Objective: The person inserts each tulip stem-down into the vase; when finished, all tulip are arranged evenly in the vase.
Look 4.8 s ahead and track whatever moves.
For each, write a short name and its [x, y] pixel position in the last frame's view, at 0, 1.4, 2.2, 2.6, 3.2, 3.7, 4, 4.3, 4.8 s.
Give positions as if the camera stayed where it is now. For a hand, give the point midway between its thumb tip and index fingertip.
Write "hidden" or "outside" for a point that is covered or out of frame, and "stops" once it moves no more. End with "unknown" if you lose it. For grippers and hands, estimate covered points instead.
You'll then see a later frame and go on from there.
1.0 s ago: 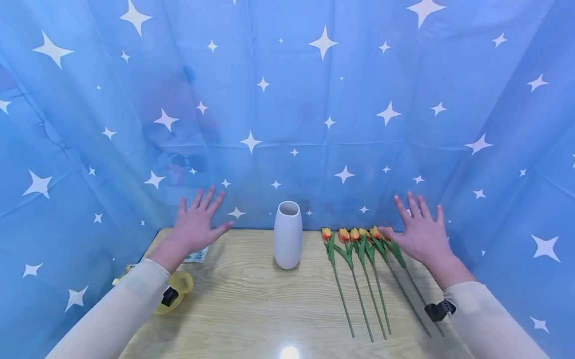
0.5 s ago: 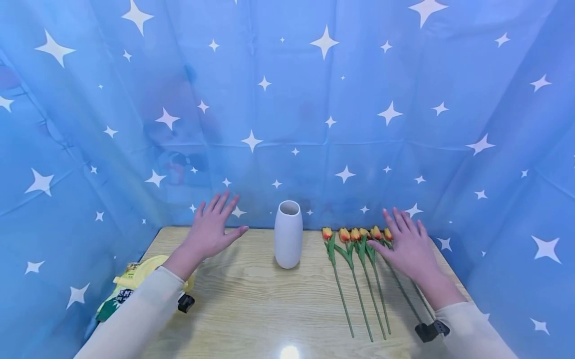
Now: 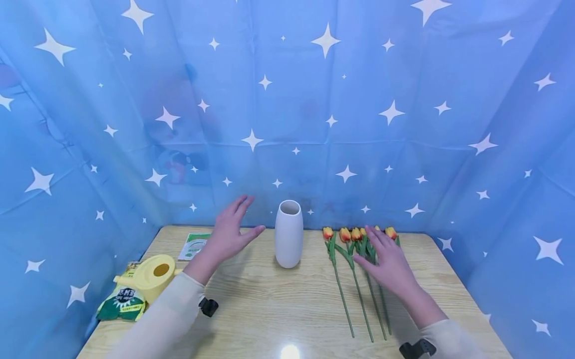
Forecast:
yellow-orange tulip: [334, 265] [334, 265] [332, 266] [331, 253] [344, 233] [357, 224] [359, 221] [368, 221] [383, 202]
left hand: [265, 212] [297, 212] stops
right hand: [368, 241] [342, 271] [342, 279] [342, 269] [347, 249] [355, 239] [357, 235] [359, 233] [376, 205]

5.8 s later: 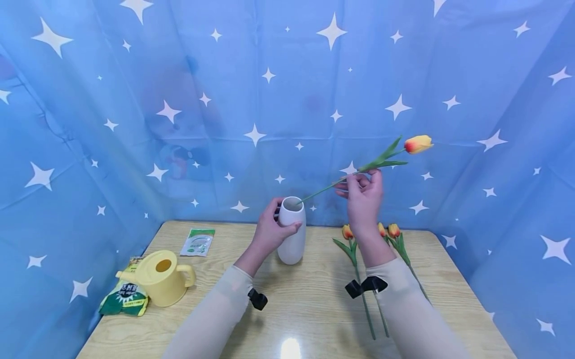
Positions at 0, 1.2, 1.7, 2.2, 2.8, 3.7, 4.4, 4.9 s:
yellow-orange tulip: [366, 170] [309, 175] [296, 180] [290, 181] [283, 192] stops
right hand: [360, 171] [309, 185] [301, 190] [299, 193] [304, 194] [349, 238] [361, 262] [362, 265]

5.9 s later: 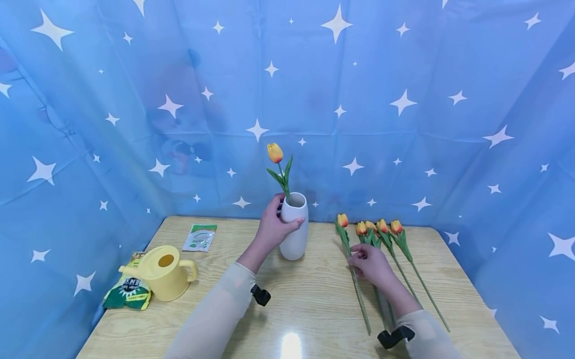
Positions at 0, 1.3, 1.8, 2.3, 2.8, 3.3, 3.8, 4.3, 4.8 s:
yellow-orange tulip: [349, 251] [346, 229] [358, 227] [370, 216] [396, 191] [388, 177] [371, 168] [351, 168] [328, 174]
right hand: [356, 255] [354, 236] [356, 235] [369, 220] [390, 192] [384, 177] [368, 168] [348, 171] [328, 180]

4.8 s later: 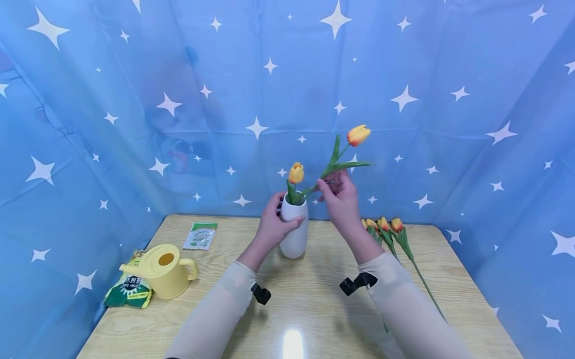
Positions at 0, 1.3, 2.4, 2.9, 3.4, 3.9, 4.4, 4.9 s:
yellow-orange tulip: [327, 173] [302, 186] [300, 197] stops
right hand: [327, 179] [307, 191] [317, 196] [342, 210] [362, 227] [375, 238] [377, 250] [374, 259]

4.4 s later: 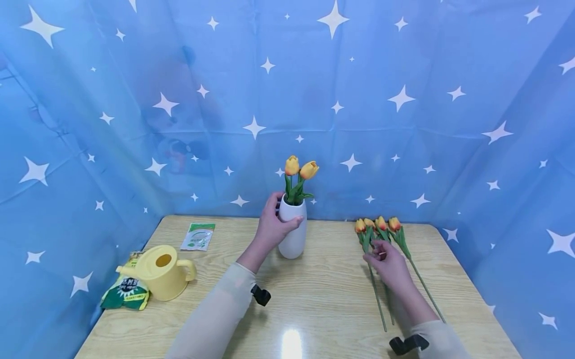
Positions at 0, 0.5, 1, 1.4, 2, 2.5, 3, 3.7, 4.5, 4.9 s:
yellow-orange tulip: [367, 252] [367, 252] [368, 255] [366, 255] [365, 252] [364, 250] [363, 244] [373, 237] [395, 218] [401, 205]
right hand: [375, 249] [372, 258] [375, 260] [376, 259] [374, 255] [370, 254] [368, 254] [373, 240] [388, 220] [395, 204]

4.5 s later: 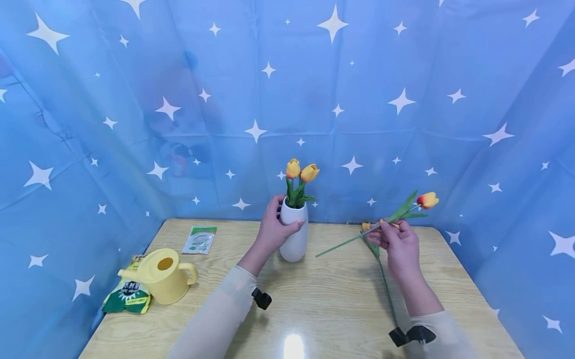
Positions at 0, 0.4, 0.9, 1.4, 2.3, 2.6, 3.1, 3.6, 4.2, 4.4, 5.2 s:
yellow-orange tulip: [394, 218] [402, 205] [404, 197] [402, 195] [389, 186] [380, 184] [376, 178] [355, 179] [327, 184] [320, 186] [309, 191]
right hand: [389, 223] [396, 206] [396, 196] [392, 195] [379, 190] [373, 188] [368, 182] [351, 182] [324, 193] [320, 194] [312, 194]

